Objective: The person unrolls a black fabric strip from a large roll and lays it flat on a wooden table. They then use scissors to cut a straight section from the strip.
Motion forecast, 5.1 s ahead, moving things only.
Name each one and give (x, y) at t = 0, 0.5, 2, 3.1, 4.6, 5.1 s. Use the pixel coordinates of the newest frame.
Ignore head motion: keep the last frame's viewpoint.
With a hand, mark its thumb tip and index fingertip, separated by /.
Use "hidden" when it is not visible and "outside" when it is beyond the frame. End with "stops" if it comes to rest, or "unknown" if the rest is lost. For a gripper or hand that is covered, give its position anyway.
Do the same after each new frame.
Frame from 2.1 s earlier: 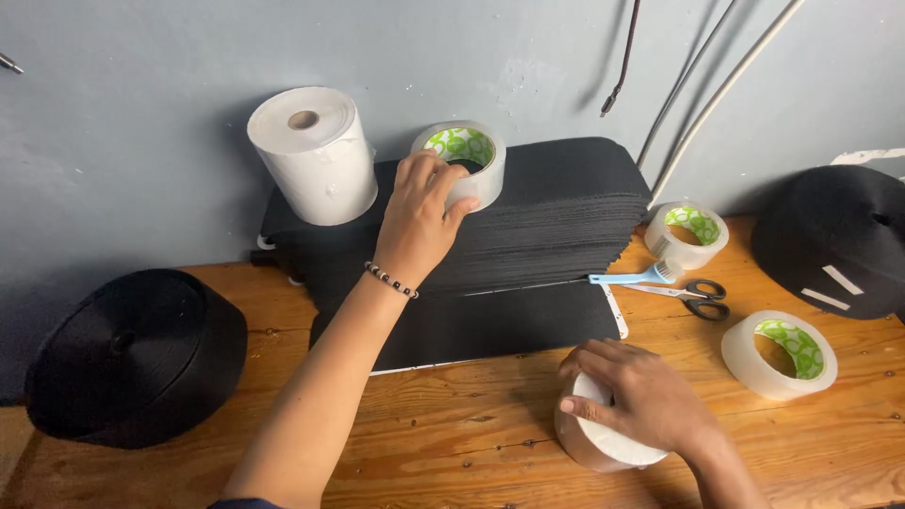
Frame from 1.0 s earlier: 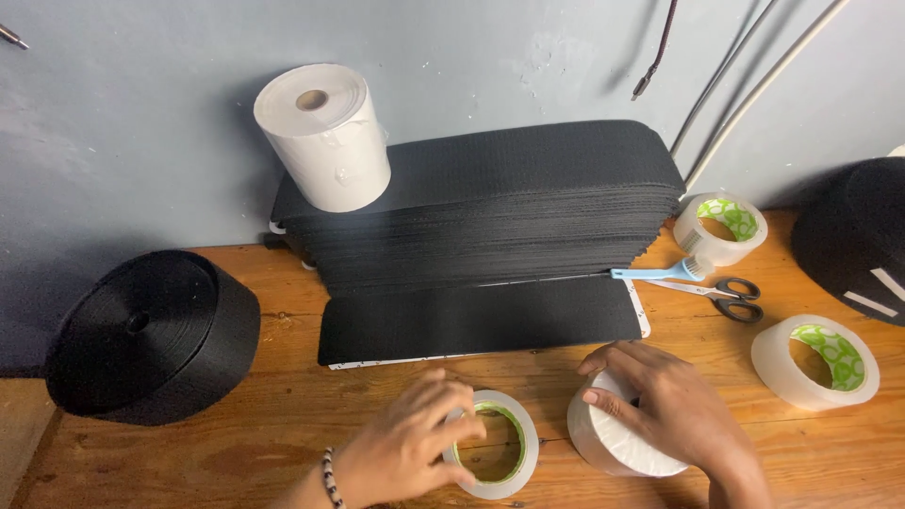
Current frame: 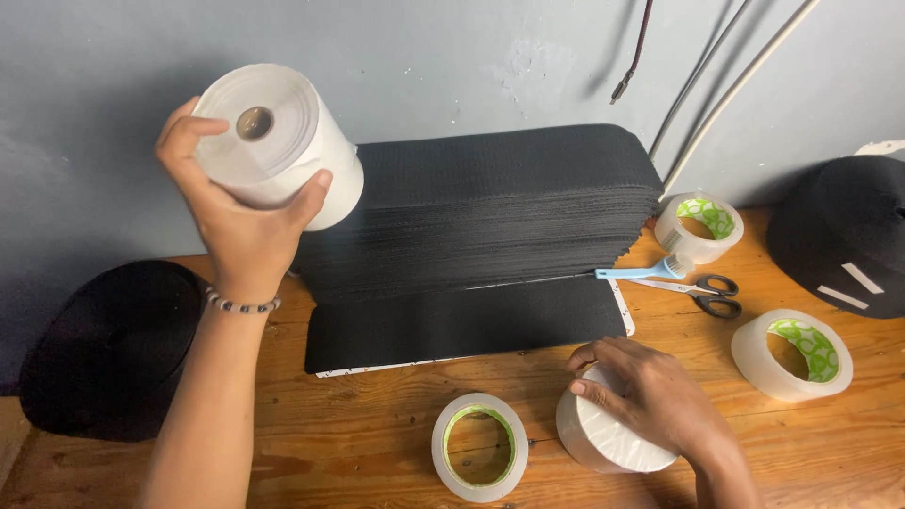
white label roll: (277, 148) (323, 425) (362, 441) stops
cut black fabric strip: (465, 325) (465, 325) (463, 321) (473, 168) (463, 168) (457, 171)
left hand: (322, 173)/(218, 128) (347, 473)/(284, 416) (327, 375)/(331, 344) (293, 212)/(297, 199) (297, 213)/(274, 187) (234, 218)/(261, 244)
right hand: (576, 384)/(575, 375) (578, 388)/(576, 376) (617, 323)/(610, 313) (660, 177)/(656, 164) (653, 185)/(633, 168) (688, 179)/(632, 196)

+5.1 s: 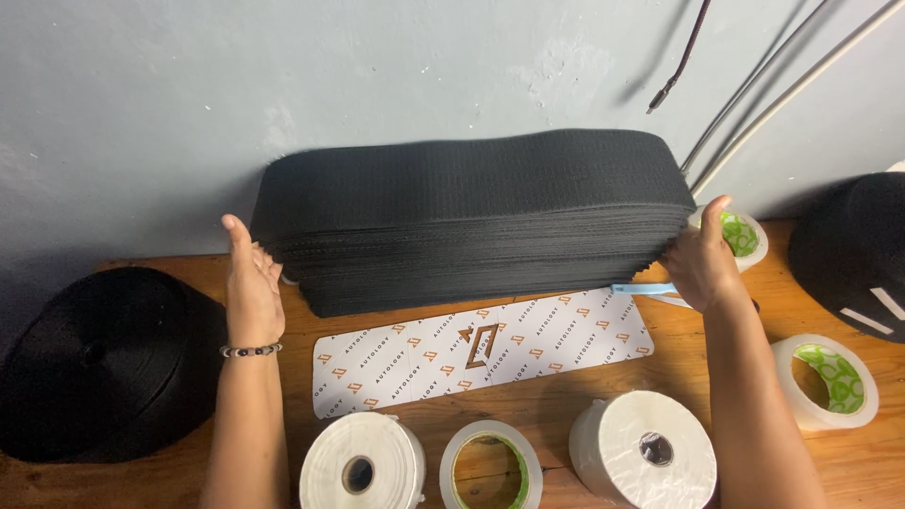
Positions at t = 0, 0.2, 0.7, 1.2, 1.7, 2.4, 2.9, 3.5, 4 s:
left hand: (221, 228)/(251, 255) (223, 242)/(254, 229) (258, 268)/(279, 269) (278, 264)/(285, 271) (282, 249)/(273, 256) (288, 281)/(253, 258) (268, 236)/(244, 205) (270, 232)/(249, 202) (265, 230)/(264, 204)
right hand: (718, 195)/(650, 207) (675, 254)/(671, 248) (714, 226)/(649, 204) (702, 186)/(629, 203) (698, 197)/(632, 213) (726, 202)/(663, 218) (748, 188)/(678, 171) (716, 189)/(687, 166) (700, 191)/(678, 163)

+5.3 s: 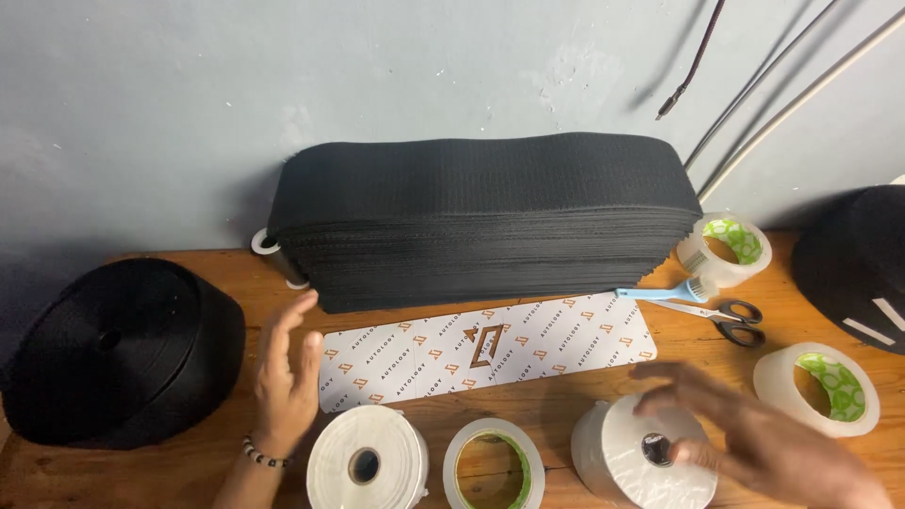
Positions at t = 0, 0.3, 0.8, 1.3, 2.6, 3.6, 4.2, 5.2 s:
clear tape roll with green core: (493, 468) (493, 468) (493, 468) (493, 468) (489, 467) (487, 451) (510, 161) (476, 164)
white label roll: (368, 460) (368, 460) (368, 460) (368, 460) (342, 433) (312, 144) stops
white label roll: (643, 451) (643, 449) (691, 368) (658, 124) (658, 140) stops
left hand: (311, 336)/(310, 301) (328, 360)/(336, 338) (342, 355)/(354, 342) (341, 353)/(354, 342) (347, 488)/(287, 415) (358, 171)/(219, 88) (342, 348)/(327, 312) (365, 359)/(364, 329)
right hand: (674, 440)/(644, 409) outside/(647, 460) (685, 438)/(721, 363) (643, 147)/(690, 94) outside/(510, 467) (520, 504)/(518, 456) (496, 249)/(544, 193) (548, 327)/(550, 318)

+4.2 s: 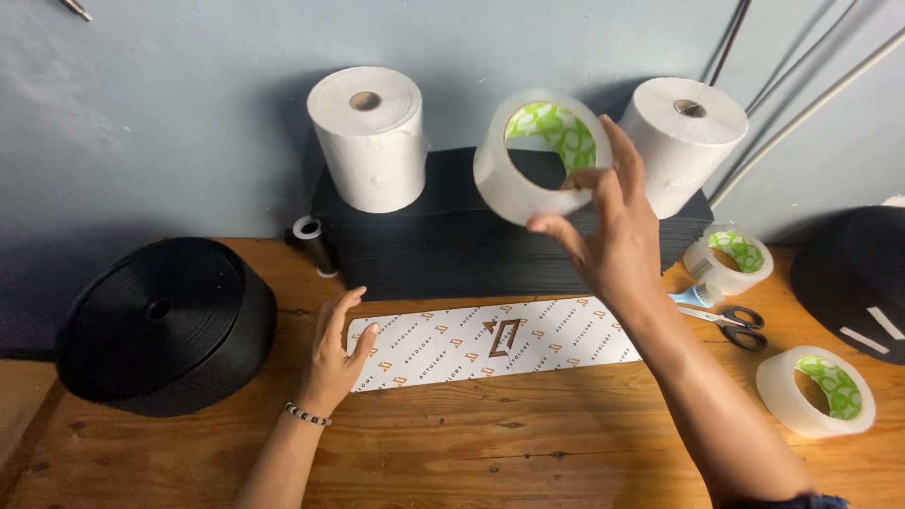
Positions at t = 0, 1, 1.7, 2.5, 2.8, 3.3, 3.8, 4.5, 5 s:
clear tape roll with green core: (543, 158) (509, 165) stops
long card with white printed side and black side: (503, 339) (501, 338) (501, 357) (500, 354) (500, 354) (500, 354) (500, 354) (532, 353) (523, 340)
large black fabric roll: (165, 327) (165, 327) (165, 327) (183, 312) (193, 325) (193, 331) (203, 332) (226, 320) (245, 330)
left hand: (375, 327)/(362, 293) (391, 343)/(391, 315) (371, 324)/(372, 302) (219, 377)/(236, 322) (261, 379)/(260, 353) (317, 339)/(290, 288) (328, 356)/(341, 325) (459, 405)/(482, 389) (530, 354)/(529, 348)
right hand: (531, 230)/(576, 183) (565, 317)/(567, 310) (574, 354)/(581, 334) (568, 354)/(579, 332) (567, 354)/(578, 331) (567, 351)/(577, 329) (568, 349)/(579, 320) (605, 334)/(606, 326) (592, 337)/(590, 335)

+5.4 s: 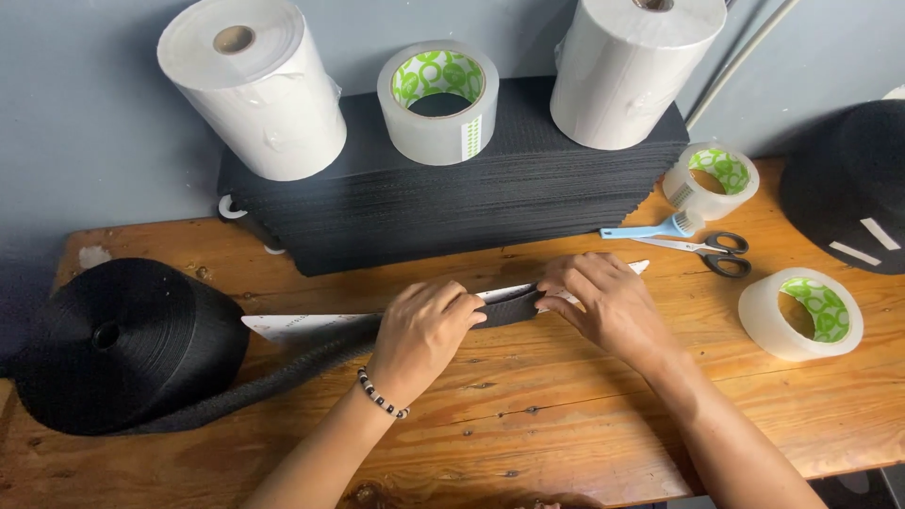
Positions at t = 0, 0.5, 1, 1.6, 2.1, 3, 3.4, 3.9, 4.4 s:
long card with white printed side and black side: (455, 303) (430, 303) (435, 300) (449, 271) (466, 261) (484, 259) (481, 260) stops
large black fabric roll: (130, 345) (140, 346) (152, 346) (156, 340) (150, 334) (119, 335) stops
left hand: (481, 315)/(477, 309) (442, 320)/(446, 305) (413, 316)/(424, 289) (376, 310)/(355, 305) (305, 288)/(302, 284) (235, 294)/(226, 255) (328, 333)/(320, 285) (298, 312)/(289, 308) (293, 311)/(281, 310)
right hand: (537, 305)/(546, 286) (583, 284)/(595, 275) (610, 267)/(611, 237) (615, 262)/(619, 242) (633, 235)/(636, 241) (649, 234)/(653, 233) (653, 242)/(659, 246) stops

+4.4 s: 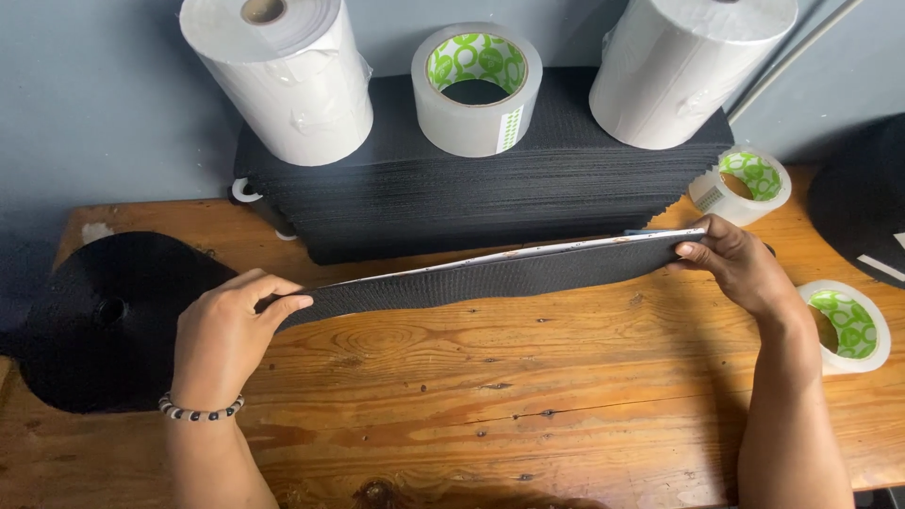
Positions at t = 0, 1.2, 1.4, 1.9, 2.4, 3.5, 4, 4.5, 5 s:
long card with white printed side and black side: (498, 259) (490, 261) (490, 262) (496, 308) (503, 316) (502, 312) (497, 331) (494, 319) (496, 319)
left hand: (307, 300)/(294, 299) (300, 303)/(282, 305) (300, 304)/(283, 306) (323, 365)/(311, 361) (321, 380)/(309, 376) (307, 354)/(307, 341) (331, 406)/(329, 393) (329, 391)/(332, 371) (330, 397)/(333, 374)
right hand: (682, 248)/(689, 250) (674, 246)/(681, 257) (679, 246)/(679, 254) (698, 261)/(687, 255) (696, 266)/(691, 267) (715, 280)/(685, 273) (674, 296)/(673, 280) (665, 300)/(665, 297) (662, 291)/(685, 303)

